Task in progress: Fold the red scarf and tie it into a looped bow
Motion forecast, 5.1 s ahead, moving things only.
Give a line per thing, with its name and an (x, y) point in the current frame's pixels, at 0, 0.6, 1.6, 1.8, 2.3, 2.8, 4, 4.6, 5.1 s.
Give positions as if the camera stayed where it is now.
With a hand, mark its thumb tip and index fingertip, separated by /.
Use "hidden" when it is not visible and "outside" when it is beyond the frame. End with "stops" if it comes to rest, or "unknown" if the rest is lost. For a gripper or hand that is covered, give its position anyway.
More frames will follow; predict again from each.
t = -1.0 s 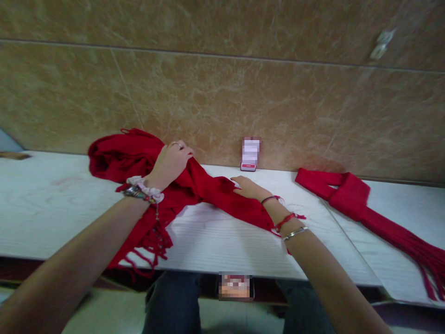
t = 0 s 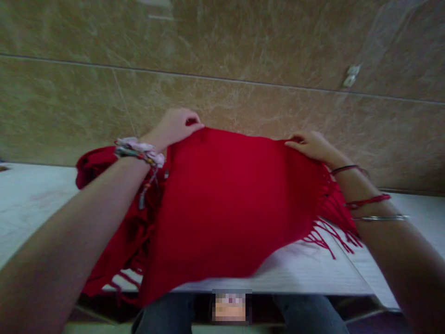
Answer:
red fringed scarf: (222, 199) (222, 233) (224, 231) (223, 233) (216, 220) (217, 222) (219, 221) (217, 220) (216, 218)
left hand: (203, 124)/(196, 129) (228, 200)/(228, 190) (224, 206)/(228, 198) (242, 214)/(243, 201) (245, 224)/(248, 211) (245, 224)/(248, 211) (245, 218)/(249, 208) unknown
right hand: (285, 145)/(287, 147) (250, 206)/(249, 196) (282, 228)/(276, 220) (292, 250)/(283, 241) (286, 222)/(281, 222) (280, 229)/(277, 230) (312, 240)/(297, 233) (337, 246)/(332, 251) (323, 234)/(320, 240)

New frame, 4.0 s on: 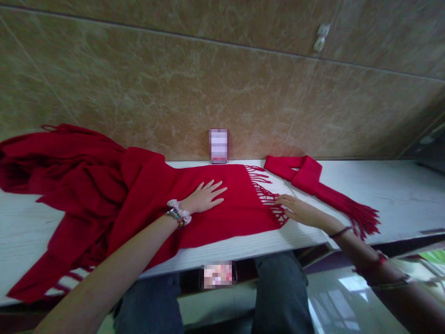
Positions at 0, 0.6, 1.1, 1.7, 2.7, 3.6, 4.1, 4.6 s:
red fringed scarf: (195, 206) (193, 205) (192, 204) (194, 205) (193, 206) (201, 213) (203, 217) hidden
right hand: (283, 209)/(271, 205) (302, 211)/(298, 216) (292, 203)/(290, 208) (286, 200)/(282, 205) (258, 185)/(254, 187) (249, 174)/(247, 174) (254, 166)/(253, 167) unknown

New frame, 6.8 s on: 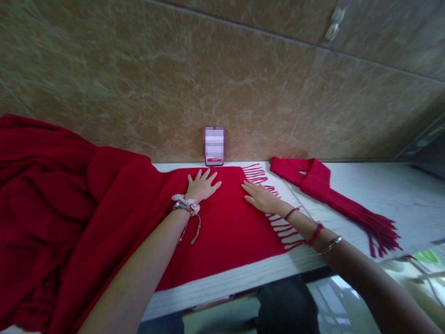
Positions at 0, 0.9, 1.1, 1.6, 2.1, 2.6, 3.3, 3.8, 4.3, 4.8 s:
red fringed scarf: (195, 225) (195, 221) (192, 220) (193, 221) (191, 223) (191, 223) (184, 226) (181, 232) (190, 228) (191, 230)
left hand: (221, 181)/(216, 173) (221, 181)/(216, 172) (220, 181)/(216, 172) (222, 181)/(222, 176) (225, 207)/(225, 192) (219, 209)/(222, 194) (119, 192)/(113, 174) (97, 198)/(105, 182) (171, 192)/(172, 179) (190, 182)/(189, 173)
right hand: (245, 198)/(240, 188) (260, 190)/(256, 178) (252, 215)/(245, 199) (272, 221)/(261, 206) (295, 224)/(288, 210) (280, 230)/(270, 215) (227, 203)/(225, 188) (227, 199)/(225, 184) (226, 183)/(228, 172) (224, 177)/(227, 169)

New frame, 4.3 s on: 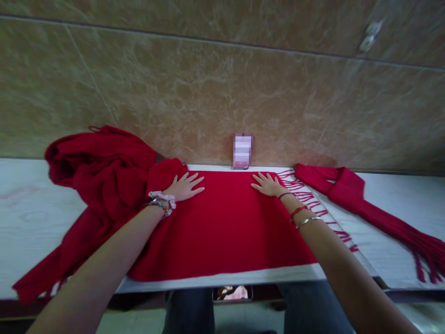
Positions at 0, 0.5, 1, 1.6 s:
left hand: (203, 188)/(204, 177) (219, 182)/(217, 173) unknown
right hand: (250, 184)/(252, 175) (249, 179)/(251, 172) (255, 176)/(259, 169) (259, 189)/(257, 180)

